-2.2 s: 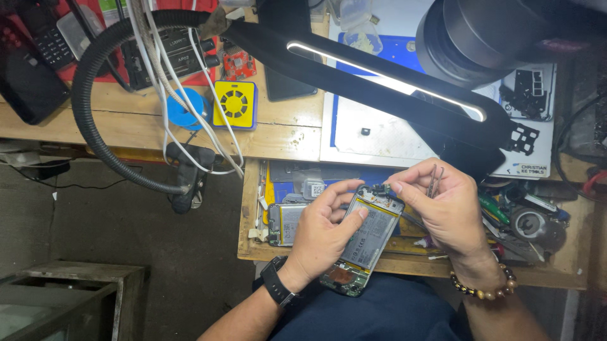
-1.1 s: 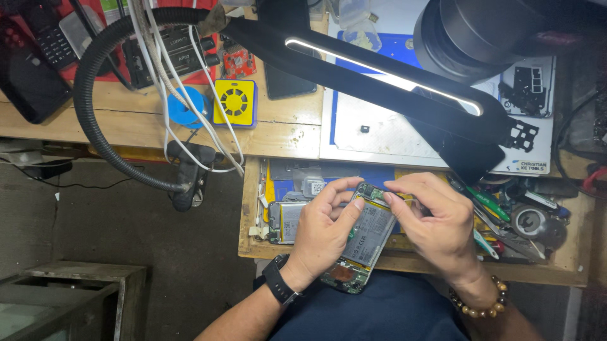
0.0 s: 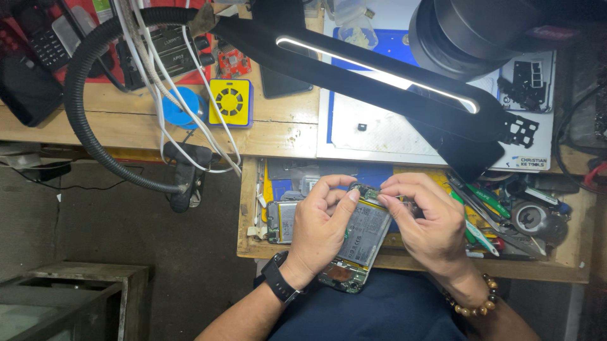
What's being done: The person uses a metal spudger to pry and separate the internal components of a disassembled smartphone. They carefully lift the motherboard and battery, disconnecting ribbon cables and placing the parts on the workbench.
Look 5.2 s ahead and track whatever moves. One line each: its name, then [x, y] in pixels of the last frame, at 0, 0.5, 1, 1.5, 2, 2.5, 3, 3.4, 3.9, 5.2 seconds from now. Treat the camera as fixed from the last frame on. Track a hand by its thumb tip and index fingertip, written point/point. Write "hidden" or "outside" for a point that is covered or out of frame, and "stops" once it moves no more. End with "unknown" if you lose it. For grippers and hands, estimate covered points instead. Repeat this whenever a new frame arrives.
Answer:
metal tweezers: [408, 204] [399, 212] [394, 215] [403, 208] [407, 202] stops

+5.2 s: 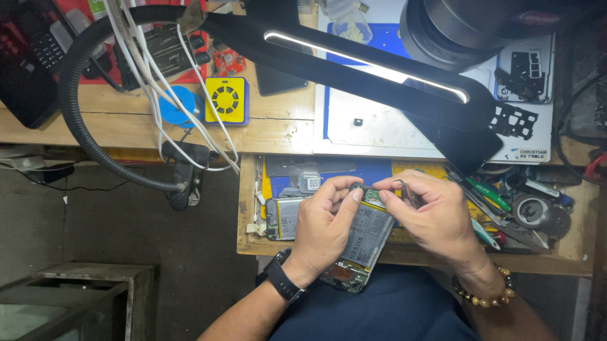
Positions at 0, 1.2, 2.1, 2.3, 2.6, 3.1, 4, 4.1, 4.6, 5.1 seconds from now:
left hand: [359, 193]/[361, 183] [362, 198]/[364, 184] [356, 200]/[358, 185] [357, 202]/[358, 185] [363, 205]/[363, 188] [366, 209]/[368, 192] [356, 202]/[360, 185] [356, 202]/[360, 186] [359, 200]/[359, 185] [352, 205]/[355, 207]
right hand: [383, 194]/[378, 186] [373, 198]/[377, 195] [425, 208]/[426, 192] [418, 206]/[424, 186] [379, 214]/[377, 189] [375, 207]/[372, 198] [371, 201]/[367, 193] [369, 201]/[366, 192] [375, 202]/[371, 188] [383, 198]/[372, 185]

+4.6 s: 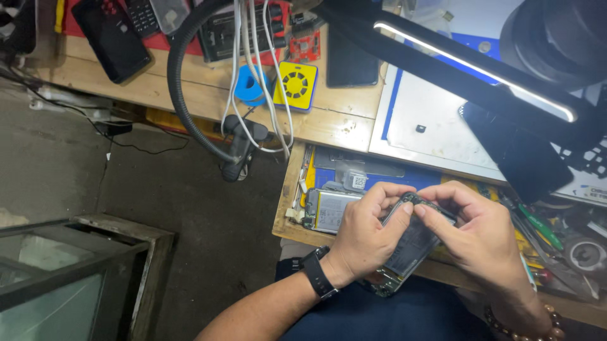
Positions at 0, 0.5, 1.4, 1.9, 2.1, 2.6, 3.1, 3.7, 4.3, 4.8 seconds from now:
opened smartphone with exposed battery: [406, 244] [395, 251] [235, 236] [225, 243] [211, 231] [213, 188] [232, 183] [180, 280] [180, 280] [154, 253]
white cable with kinked end: hidden hidden hidden hidden hidden hidden [247, 83] [154, 165] [130, 154] [109, 152]
left hand: [408, 206]/[409, 192] [399, 211]/[400, 213] [214, 193]/[226, 191] [204, 203]/[216, 205] [190, 194]/[201, 194] [198, 152]/[207, 150] [222, 141]/[229, 133] [149, 221]/[168, 227] [139, 215]/[161, 224] [104, 200]/[119, 202]
right hand: [420, 212]/[417, 198] [431, 209]/[420, 195] [411, 221]/[404, 209] [287, 206]/[273, 193] [266, 211]/[254, 199] [305, 191]/[298, 178] [290, 217]/[282, 205] [247, 263]/[220, 214] [254, 284]/[243, 242] [284, 201]/[279, 174]

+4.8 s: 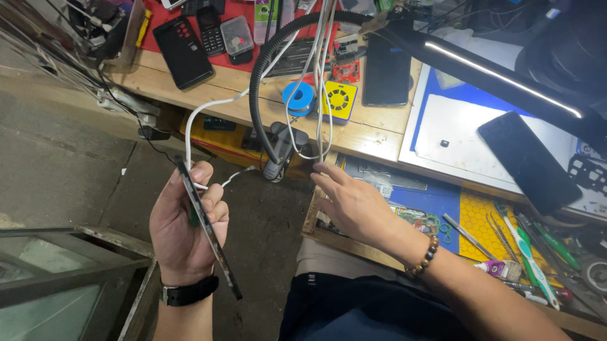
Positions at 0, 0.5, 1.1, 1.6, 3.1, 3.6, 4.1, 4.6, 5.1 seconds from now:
opened smartphone with exposed battery: [208, 227] [218, 226] [237, 217] [249, 224] [280, 227] [346, 256] [376, 278] [383, 280] [385, 279]
white cable with kinked end: [189, 133] [205, 139] [244, 136] [278, 110] stops
white charging cable: [321, 118] [321, 118] [319, 115] [320, 107] [419, 260] [404, 253] [401, 196] [396, 189] [396, 187]
left hand: [174, 174]/[190, 175] [185, 178]/[200, 182] [207, 180]/[226, 168] [224, 181]/[240, 177] [248, 172]/[266, 168] [343, 227]/[346, 223] [382, 249]/[389, 238] [394, 255]/[397, 245] [395, 255]/[398, 248]
right hand: [318, 201]/[315, 177] [316, 190]/[312, 168] [311, 144]/[323, 147] [317, 134]/[327, 140] [564, 323]/[542, 313] [493, 276]/[477, 248] [404, 258]/[407, 243] [400, 259]/[401, 255] [400, 260]/[401, 257]

